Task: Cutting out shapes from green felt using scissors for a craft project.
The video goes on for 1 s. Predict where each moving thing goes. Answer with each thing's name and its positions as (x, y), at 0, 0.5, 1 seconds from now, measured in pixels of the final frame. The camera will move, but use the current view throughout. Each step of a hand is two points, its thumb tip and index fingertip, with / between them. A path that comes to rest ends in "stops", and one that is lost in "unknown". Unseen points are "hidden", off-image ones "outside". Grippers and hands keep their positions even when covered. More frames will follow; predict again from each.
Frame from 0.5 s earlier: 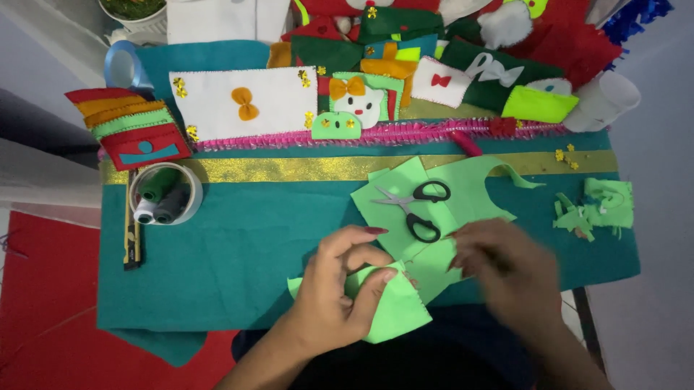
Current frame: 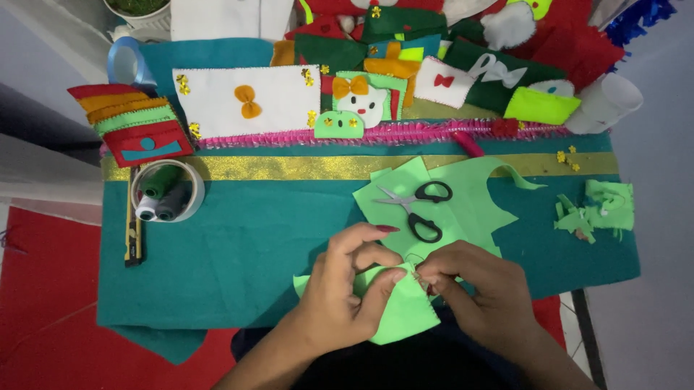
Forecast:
sewing needle with thread: (418, 273) (424, 266) (473, 247)
left hand: (399, 274)/(383, 232) (392, 262)/(378, 219) (389, 265)/(379, 222)
right hand: (432, 274)/(420, 275) (444, 274)/(433, 258) (508, 218)/(498, 234)

